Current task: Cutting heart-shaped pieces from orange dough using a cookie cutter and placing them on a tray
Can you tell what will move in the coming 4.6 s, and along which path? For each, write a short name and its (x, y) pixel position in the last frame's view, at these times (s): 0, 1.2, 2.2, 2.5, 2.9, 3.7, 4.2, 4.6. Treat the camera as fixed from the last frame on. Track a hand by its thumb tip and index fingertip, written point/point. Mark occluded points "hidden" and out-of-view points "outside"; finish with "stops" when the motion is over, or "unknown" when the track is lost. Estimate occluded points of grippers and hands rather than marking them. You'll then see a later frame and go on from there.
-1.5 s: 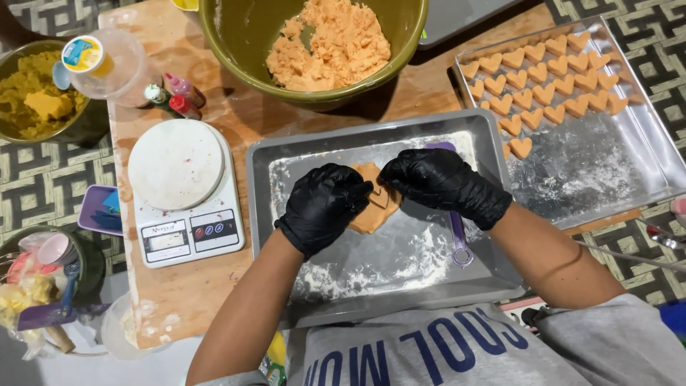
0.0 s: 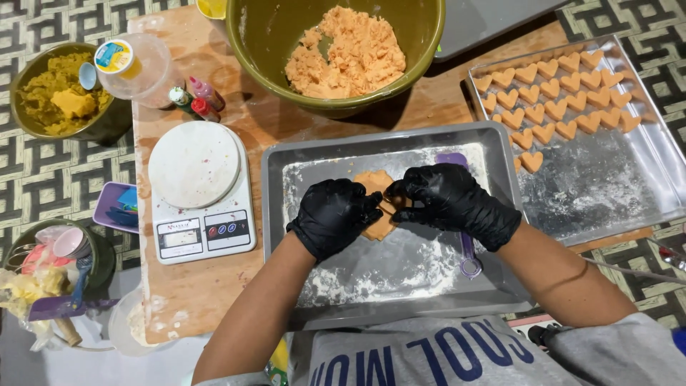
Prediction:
left hand: (382, 213)/(380, 190) (386, 228)/(384, 197) (377, 210)/(379, 191) (379, 187)/(373, 173) (375, 202)/(383, 186) (402, 215)/(383, 165) (391, 217)/(384, 169) (400, 232)/(386, 163)
right hand: (387, 216)/(403, 199) (394, 215)/(396, 192) (404, 190)/(405, 177) (406, 186)/(399, 179) (397, 196)/(392, 186) (389, 216)/(385, 176) (397, 212)/(386, 183) (385, 220)/(382, 178)

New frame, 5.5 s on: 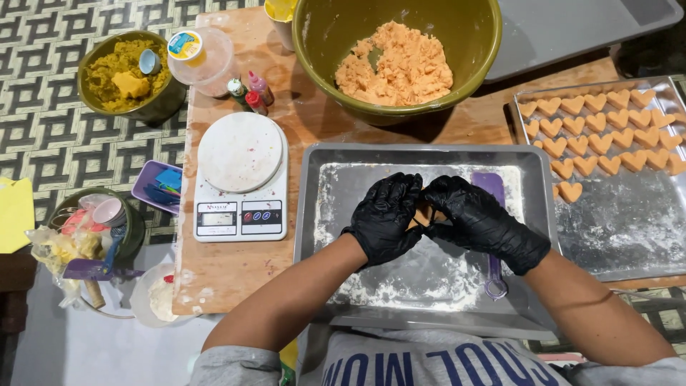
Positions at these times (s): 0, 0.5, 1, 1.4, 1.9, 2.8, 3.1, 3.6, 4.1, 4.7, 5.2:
left hand: (424, 228)/(419, 182) (422, 225)/(421, 184) (419, 219)/(426, 185) (418, 231)/(420, 189) (416, 240)/(414, 200) (420, 236)/(423, 206) (422, 235)/(425, 207) (424, 235)/(429, 204) (423, 235)/(428, 206) (424, 235)/(425, 208) (421, 230)/(424, 213)
right hand: (419, 230)/(415, 192) (426, 221)/(419, 194) (421, 202)/(417, 195) (423, 201)/(427, 196) (434, 208)/(435, 209) (430, 210)/(431, 198) (434, 213)/(432, 204) (433, 212)/(432, 204) (434, 217)/(436, 211) (434, 216)/(433, 206) (432, 215)/(435, 213)

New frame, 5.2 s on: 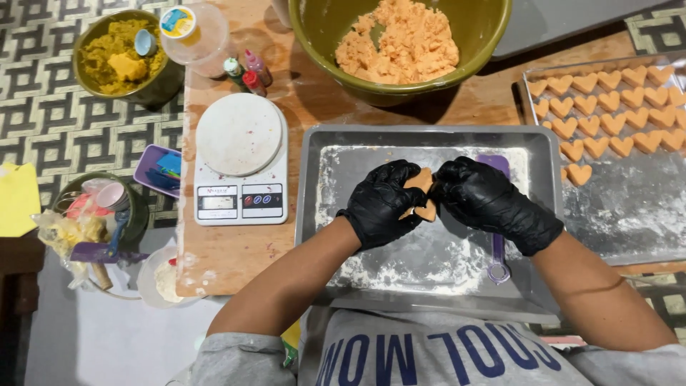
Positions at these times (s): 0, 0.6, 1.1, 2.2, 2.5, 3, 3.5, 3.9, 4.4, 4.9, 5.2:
flattened slab of orange dough: (418, 187) (417, 186) (417, 187) (418, 187) (418, 187) (420, 189) (418, 189) (411, 189) (406, 193) stops
left hand: (424, 214)/(427, 197) (421, 212)/(424, 198) (424, 211)/(429, 192) (430, 219)/(431, 200) (432, 219)/(434, 185) (429, 220)/(433, 196) (433, 214)/(432, 180) (416, 222)/(421, 183) (405, 212)/(403, 166) stops

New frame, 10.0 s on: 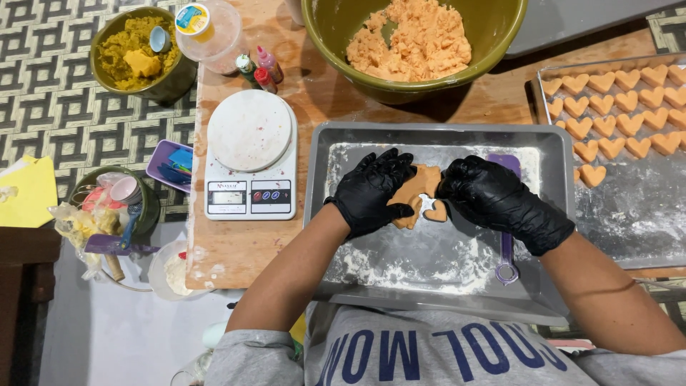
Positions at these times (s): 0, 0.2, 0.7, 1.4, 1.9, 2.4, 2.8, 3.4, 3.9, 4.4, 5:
flattened slab of orange dough: (414, 192) (414, 192) (414, 192) (414, 192) (414, 192) (414, 192) (414, 192) (426, 187) (428, 188) (434, 191) (435, 193)
left hand: (412, 211)/(409, 162) (412, 211)/(409, 162) (411, 211)/(410, 163) (412, 211)/(410, 163) (413, 211)/(410, 160) (413, 211)/(410, 161) (413, 211)/(410, 162) (429, 224)/(435, 188) (440, 214)/(441, 188) (449, 206)/(449, 171) (448, 209)/(451, 176)
right hand: (441, 195)/(445, 194) (443, 195)/(444, 194) (443, 195)/(444, 194) (447, 198)/(447, 195) (446, 193)/(443, 191) (445, 196)/(448, 195) (446, 193)/(449, 191) (446, 193)/(445, 181) (464, 197)/(464, 200) (452, 197)/(459, 199) (455, 215)/(456, 208)

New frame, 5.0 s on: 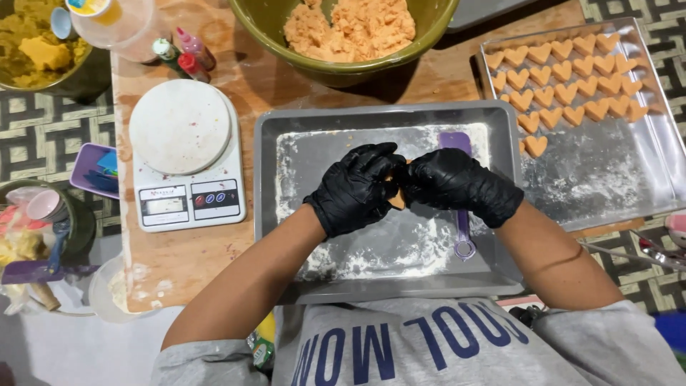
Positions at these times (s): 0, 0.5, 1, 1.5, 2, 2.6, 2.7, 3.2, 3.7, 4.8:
heart-shaped metal cookie cutter: (396, 195) (392, 186) (367, 160) (362, 162) stops
flattened slab of orange dough: (391, 178) (378, 173) (370, 180) stops
heart-shaped orange dough piece: (397, 199) (397, 199) (393, 201) (390, 199) (390, 198) (462, 166) (475, 160) (548, 128) (552, 140) (562, 139)
left hand: (405, 193)/(406, 159) (396, 193)/(397, 178) (364, 163)/(361, 146) (367, 167)/(362, 138) (366, 164)/(360, 134) (369, 166)/(366, 142) (367, 169)/(365, 145) (366, 168)/(364, 147) stops
right hand: (413, 196)/(414, 189) (409, 178)/(401, 170) (398, 210)/(396, 191) (387, 217)/(388, 185) (390, 204)/(397, 186) (401, 187)/(402, 203) (401, 196)/(405, 212) (553, 136)/(555, 117) (544, 151)/(552, 130) (585, 152)/(598, 151)

